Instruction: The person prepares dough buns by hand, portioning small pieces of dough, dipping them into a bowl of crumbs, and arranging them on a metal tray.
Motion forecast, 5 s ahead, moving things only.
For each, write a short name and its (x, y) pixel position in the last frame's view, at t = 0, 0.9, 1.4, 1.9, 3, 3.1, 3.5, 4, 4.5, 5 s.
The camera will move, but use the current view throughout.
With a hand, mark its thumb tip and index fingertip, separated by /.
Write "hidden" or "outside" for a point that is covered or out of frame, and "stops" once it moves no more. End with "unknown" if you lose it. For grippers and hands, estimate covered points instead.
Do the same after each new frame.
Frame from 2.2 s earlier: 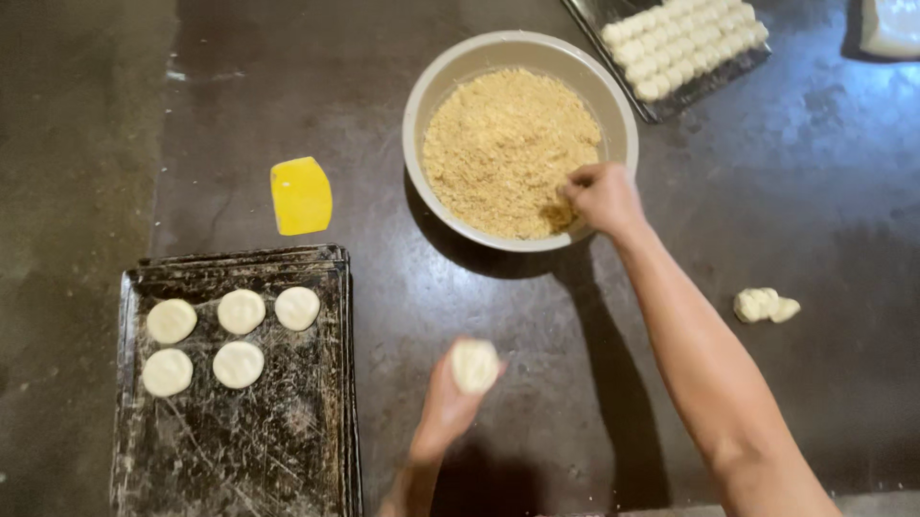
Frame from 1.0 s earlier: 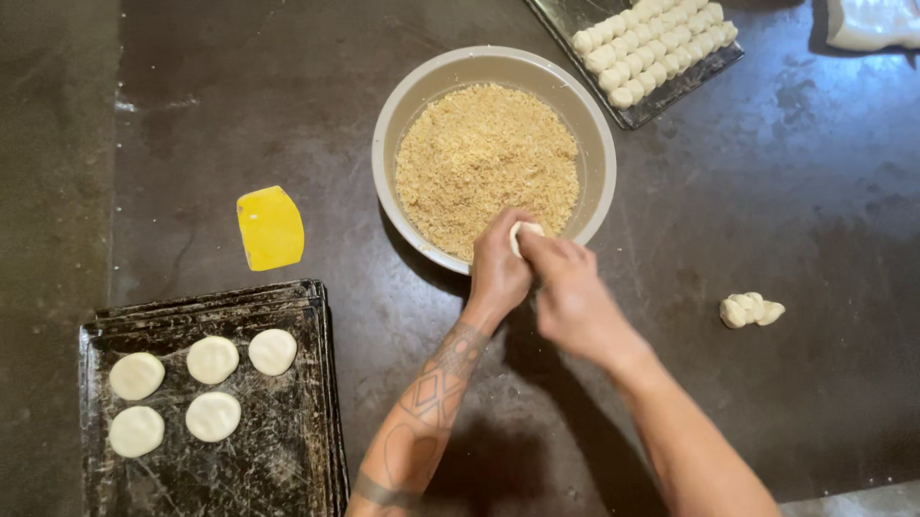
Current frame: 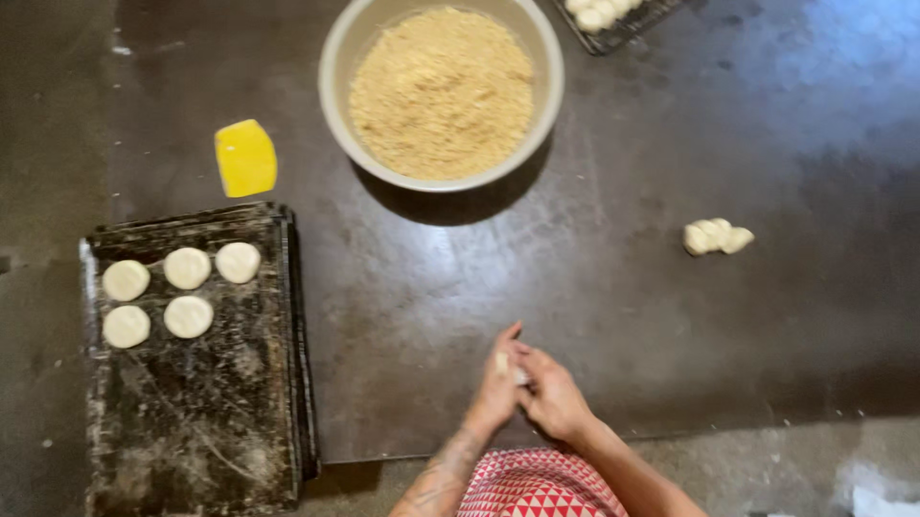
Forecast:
white dough piece: (510, 371) (595, 377) (590, 394) (247, 316) hidden hidden (254, 289) stops
white dough piece: (696, 238) (696, 238) (696, 238) (696, 238) (696, 238) (696, 238) (708, 224) (617, 361) (496, 315) (395, 412)
left hand: (513, 350)/(518, 332) (555, 392)/(558, 371) (586, 394)/(575, 385) (253, 323)/(237, 307) (285, 259)/(236, 235) (276, 243)/(259, 256) (520, 345)/(518, 328) (615, 357)/(614, 348) (503, 312)/(498, 300) (422, 407)/(391, 391)
right hand: (514, 388)/(509, 355) (585, 321)/(584, 286) (600, 348)/(595, 321) (579, 362)/(582, 340) (572, 385)/(577, 363) (617, 346)/(624, 323) (703, 238)/(705, 220) (629, 368)/(618, 347) (520, 357)/(499, 319) (484, 96)/(481, 94)

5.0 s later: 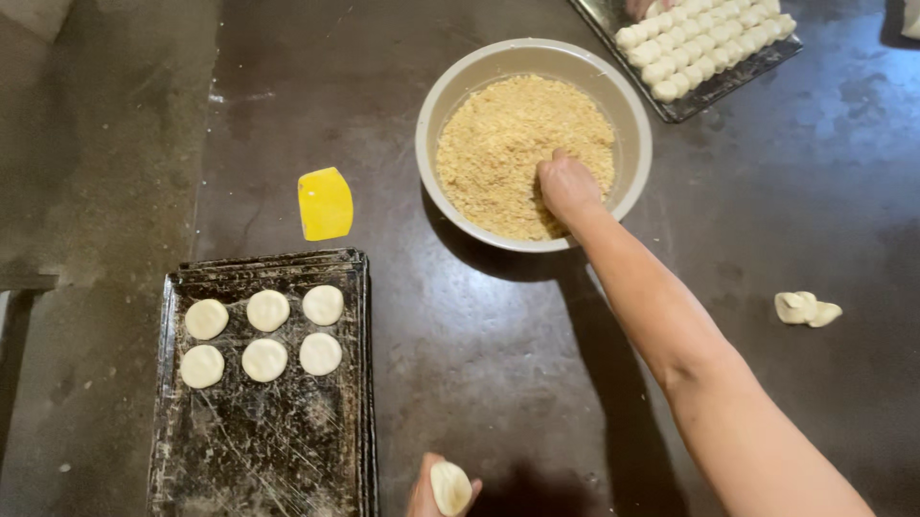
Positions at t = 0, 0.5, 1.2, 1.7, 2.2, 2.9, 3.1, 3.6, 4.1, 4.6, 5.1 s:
white dough piece: (450, 487) (477, 358) (554, 202) (519, 204) (451, 265) (523, 220) (501, 251) (470, 395) (630, 453) (622, 442) (638, 463)
left hand: (478, 483)/(447, 463) (507, 360)/(490, 355) (581, 218)/(562, 192) (538, 207)/(525, 189) (479, 260)/(457, 248) (538, 226)/(527, 202) (516, 244)/(515, 235) (483, 371)/(492, 399) (625, 457)/(626, 445) (612, 464)/(617, 451) (647, 480)/(638, 468)
right hand: (553, 180)/(549, 177) (571, 193)/(574, 185) (572, 199)/(570, 190) (570, 200)/(550, 166) (551, 223)/(546, 215) (532, 235)/(541, 199) (519, 254)/(519, 245) (536, 414)/(533, 372) (636, 472)/(630, 447) (637, 422)/(629, 398) (648, 423)/(642, 388)

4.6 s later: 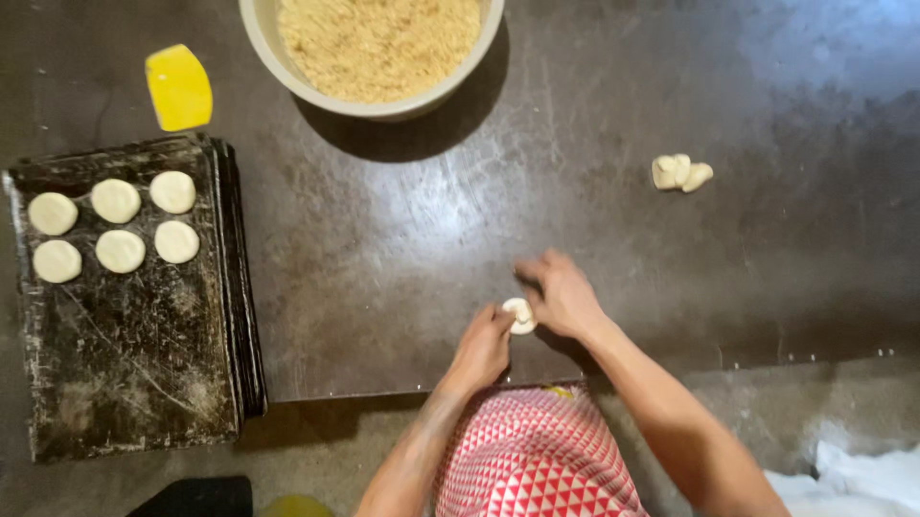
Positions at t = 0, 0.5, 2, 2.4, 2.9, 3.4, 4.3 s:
white dough piece: (519, 316) (534, 337) (75, 304) (82, 304) (91, 304) stops
white dough piece: (664, 172) (664, 172) (664, 172) (664, 172) (666, 190) (581, 297) (340, 330)
left hand: (502, 334)/(508, 323) (538, 348)/(530, 338) (124, 311)/(66, 305) (242, 297)/(278, 301) (554, 300)/(554, 283) (567, 287)/(567, 284) (364, 319)/(354, 315)
right hand: (525, 294)/(521, 272) (534, 293)/(535, 263) (421, 352)/(428, 331) (599, 286)/(607, 269) (673, 189)/(673, 188) (585, 296)/(576, 280) (350, 4)/outside

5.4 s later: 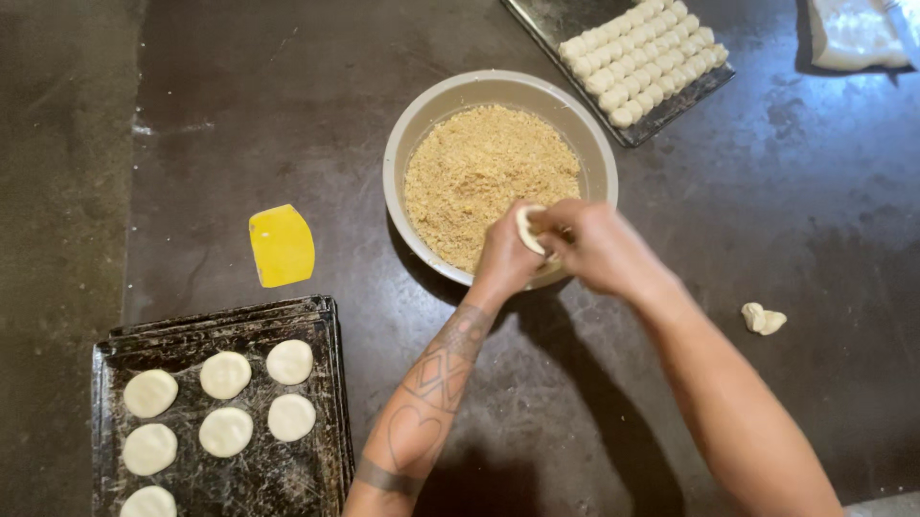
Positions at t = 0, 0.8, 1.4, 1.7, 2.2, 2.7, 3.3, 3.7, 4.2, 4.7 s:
white dough piece: (532, 230) (506, 273) (410, 462) (566, 492) (609, 489) outside outside (177, 516) outside (207, 498)
left hand: (552, 244)/(544, 222) (520, 269)/(515, 254) (427, 438)/(437, 462) (573, 475)/(556, 441) (603, 491)/(609, 485) outside/(579, 505) outside outside/(168, 516) outside/(191, 514) (407, 502)/(403, 486)
right hand: (549, 234)/(543, 219) (513, 276)/(512, 267) (549, 397)/(543, 366) (581, 512)/(574, 479) (622, 501)/(619, 492) (577, 469)/(583, 426) (661, 480)/(654, 455) (561, 490)/(557, 463) outside/(562, 498) (738, 350)/(757, 331)

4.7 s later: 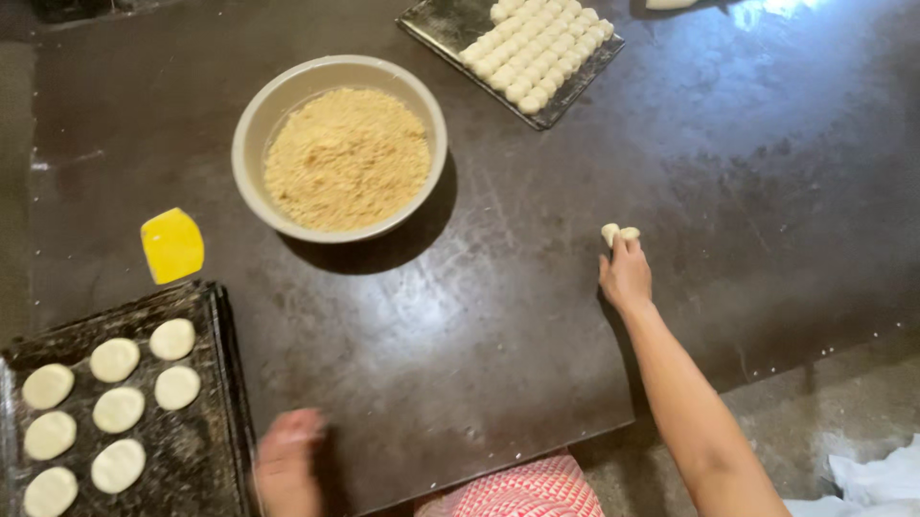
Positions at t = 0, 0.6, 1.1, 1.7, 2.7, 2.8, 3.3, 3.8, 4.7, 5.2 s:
white dough piece: (611, 234) (556, 356) (456, 330) (345, 446) (371, 163) (363, 164) (318, 169) (308, 217) (326, 254) (372, 404)
left hand: (300, 432)/(301, 422) (551, 353)/(549, 347) (475, 328)/(465, 334) (366, 433)/(344, 423) (377, 166)/(367, 146) (376, 164)/(365, 143) (333, 168)/(316, 154) (316, 206)/(297, 194) (327, 242)/(330, 228) (378, 371)/(394, 392)
right hand: (602, 259)/(614, 238) (566, 363)/(564, 328) (487, 367)/(463, 327) (336, 181)/(325, 160) (350, 161)/(351, 153) (351, 160)/(352, 155) (361, 152)/(353, 144) (363, 156)/(365, 149) (332, 239)/(323, 227) (416, 384)/(402, 348)

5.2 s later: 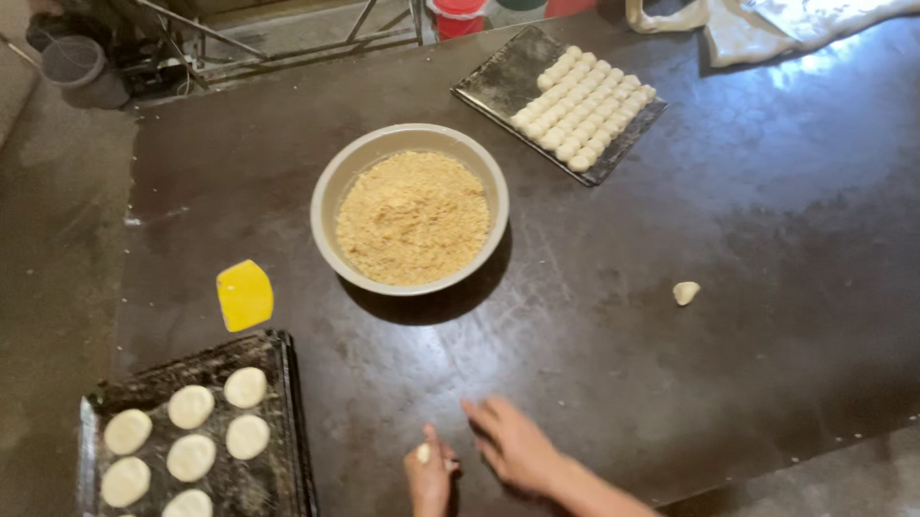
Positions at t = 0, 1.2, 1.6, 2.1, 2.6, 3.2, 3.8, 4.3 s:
white dough piece: (427, 455) (582, 492) (583, 482) (232, 481) (245, 474) stops
white dough piece: (686, 293) (686, 293) (686, 293) (686, 293) (686, 293) (686, 293) (621, 364) (601, 393)
left hand: (437, 422)/(451, 445) (528, 493)/(524, 476) (582, 501)/(573, 485) (234, 516)/(220, 496) (286, 490)/(228, 472) (323, 483)/(332, 485) (605, 417)/(586, 395) (569, 398)/(562, 384)
right hand: (484, 443)/(470, 404) (547, 440)/(547, 393) (584, 426)/(579, 399) (549, 453)/(547, 426) (510, 500)/(504, 474) (638, 390)/(644, 372) (630, 364)/(624, 353) (611, 394)/(597, 379)

